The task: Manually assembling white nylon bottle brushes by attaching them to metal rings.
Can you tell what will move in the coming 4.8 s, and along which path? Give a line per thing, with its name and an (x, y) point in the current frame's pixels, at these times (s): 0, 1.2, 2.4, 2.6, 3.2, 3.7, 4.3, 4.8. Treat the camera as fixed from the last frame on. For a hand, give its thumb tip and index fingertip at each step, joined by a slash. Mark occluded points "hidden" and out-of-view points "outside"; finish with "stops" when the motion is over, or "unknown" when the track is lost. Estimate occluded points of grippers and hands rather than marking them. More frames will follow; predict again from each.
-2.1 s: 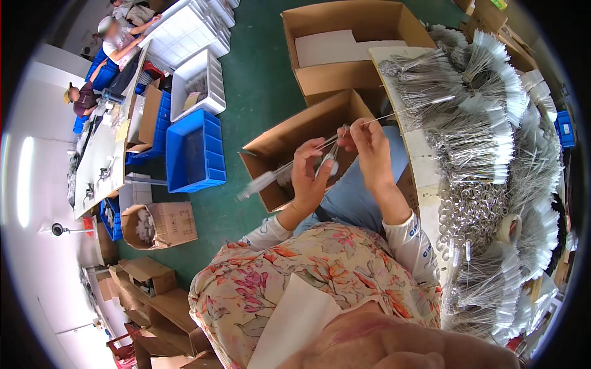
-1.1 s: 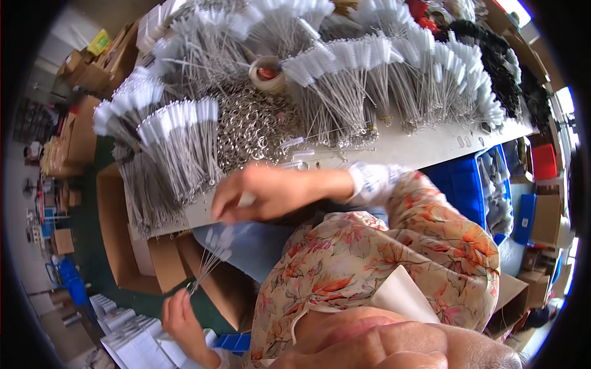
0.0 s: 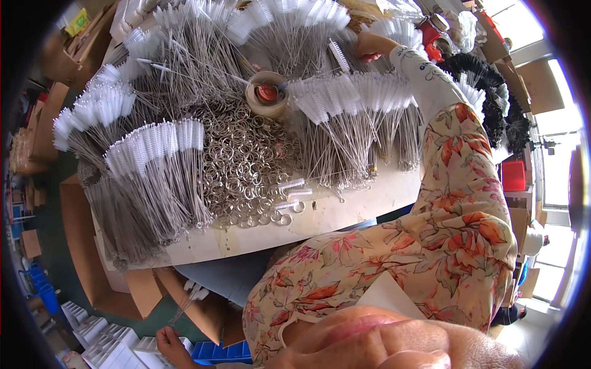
set of white bottle brushes on a metal ring: (188, 299) (206, 325) (213, 338) (217, 341) (205, 340) (205, 330) (208, 336) (201, 314)
left hand: (164, 326)/(169, 331) (179, 346)/(173, 341) (192, 333)/(187, 332) (188, 331)/(184, 331) (178, 338)/(171, 333) (176, 330)/(172, 320) (180, 331)/(172, 326) (187, 318)/(179, 317)
right hand: (362, 53)/(364, 54) (323, 44)/(279, 22) (214, 328)/(207, 323) (213, 335)/(206, 328) (194, 323)/(169, 324) (203, 325)/(193, 330) (202, 328)/(194, 329) (181, 305)/(183, 307)

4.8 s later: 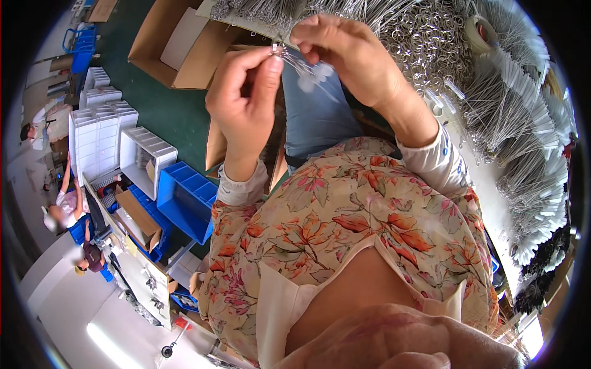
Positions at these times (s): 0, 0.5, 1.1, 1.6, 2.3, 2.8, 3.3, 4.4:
set of white bottle brushes on a metal ring: (303, 68) (290, 80) (485, 150) (502, 248) (487, 244) (254, 91) (247, 141) hidden
left hand: (277, 60)/(269, 52) (247, 60)/(262, 55) (366, 96)/(367, 103) (485, 229)/(488, 230) unknown
right hand: (308, 33)/(297, 42) (307, 83)/(311, 73) (405, 145)/(398, 126) (512, 199)/(520, 202) (499, 259)/(484, 257) (312, 73)/(282, 80) (376, 106)/(368, 107) (409, 99)/(418, 97)

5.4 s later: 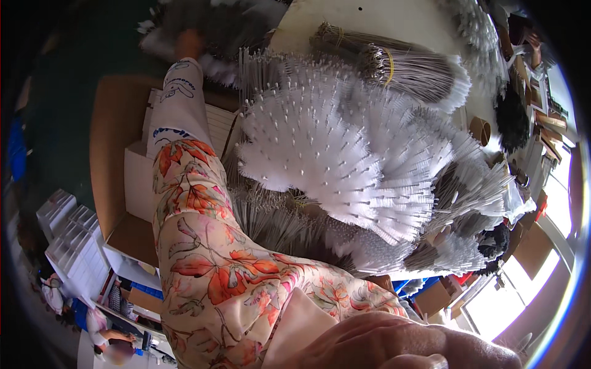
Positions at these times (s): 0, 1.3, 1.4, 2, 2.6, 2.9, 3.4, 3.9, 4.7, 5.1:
set of white bottle brushes on a metal ring: hidden outside (437, 364) outside (435, 368) (437, 366) (435, 362) (434, 365) outside outside
left hand: (201, 34)/(196, 35) outside/(393, 367) (408, 364)/(404, 360) outside/(405, 361) (405, 368)/(407, 360) outside/(408, 358) (404, 367)/(409, 358) outside/(409, 359) outside/(410, 364) outside/(409, 365)
right hand: (365, 273)/(369, 272) (380, 297)/(376, 294) (400, 320)/(397, 310) outside outside/(425, 367) (426, 367)/(429, 366) (430, 363)/(432, 360) (426, 366)/(428, 363) outside/(432, 368) outside

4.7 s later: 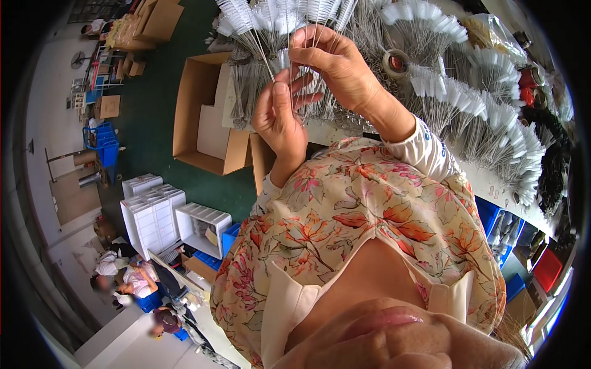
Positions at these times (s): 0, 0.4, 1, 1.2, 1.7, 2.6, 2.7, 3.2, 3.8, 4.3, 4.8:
set of white bottle brushes on a metal ring: (284, 39) (277, 39) (284, 34) (286, 34) (283, 34) (267, 39) (266, 39) (262, 39) (304, 49) (181, 24) hidden
left hand: (278, 86)/(287, 71) (286, 87)/(286, 72) (292, 83)/(288, 67) (284, 81)/(288, 78) (279, 80)/(285, 79) (284, 78)/(272, 75) (283, 78)/(271, 74) (271, 73)/(254, 71) (324, 96)/(323, 76) (196, 30)/(195, 28) (203, 21)/(207, 17)
right hand: (296, 50)/(294, 43) (285, 58)/(280, 50) (272, 57)/(270, 53) (278, 48)/(272, 52) (282, 45)/(278, 50) (280, 47)/(273, 42) (284, 47)/(274, 40) (305, 52)/(286, 40) (292, 67)/(300, 56) (442, 134)/(444, 122) (469, 155)/(466, 149)

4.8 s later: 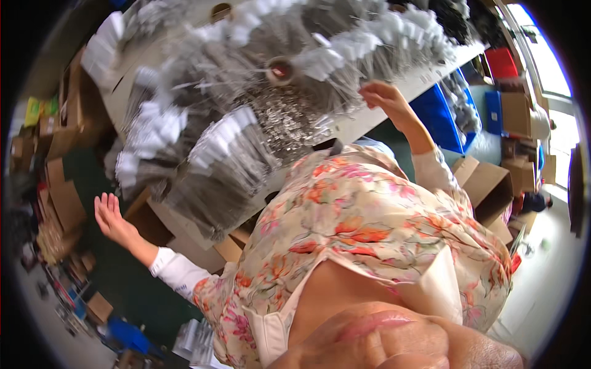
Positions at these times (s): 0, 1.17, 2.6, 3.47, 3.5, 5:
large bundle of white wire brushes: hidden (314, 30) (323, 33) (314, 14) (316, 13) (316, 8)
left hand: (100, 205)/(99, 197) (310, 45)/(305, 46) (319, 32)/(309, 39) (314, 32)/(317, 30) (314, 31)/(316, 30) (304, 14)/(300, 13)
right hand: (366, 96)/(359, 93) (330, 29)/(329, 29) (327, 27)/(327, 27) (308, 34)/(317, 35) (308, 34)/(317, 35) (311, 29)/(309, 27)

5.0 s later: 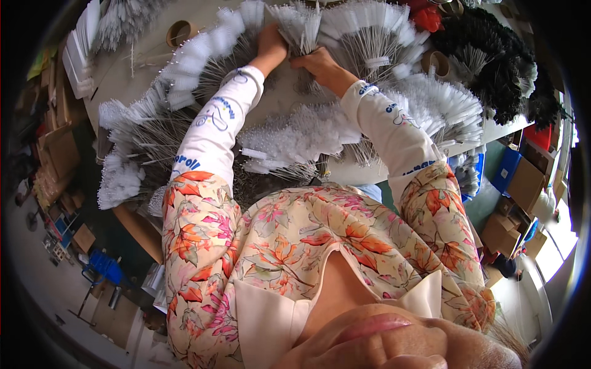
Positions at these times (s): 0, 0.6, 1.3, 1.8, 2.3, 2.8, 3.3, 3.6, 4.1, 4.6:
large bundle of white wire brushes: (301, 33) (284, 50) (313, 53) (243, 34) (271, 45) (341, 75) stops
pair of white nylon bottle brushes: hidden hidden hidden hidden hidden hidden hidden hidden (336, 21) outside
left hand: (291, 32)/(287, 26) (270, 65)/(268, 61) (310, 49)/(306, 49) (285, 13)/(281, 15) (248, 39)/(246, 49) (269, 41)/(248, 50) (362, 1)/outside (340, 18)/(347, 12) (330, 28)/(349, 23) outside
right hand: (289, 62)/(290, 55) (282, 81)/(293, 75) (283, 87)/(302, 80) (265, 90)/(272, 76) (270, 74)/(280, 64) (354, 74)/(364, 60) (402, 55)/(401, 60) (388, 55)/(382, 57) (396, 59)/(378, 46) (419, 56)/(408, 46)

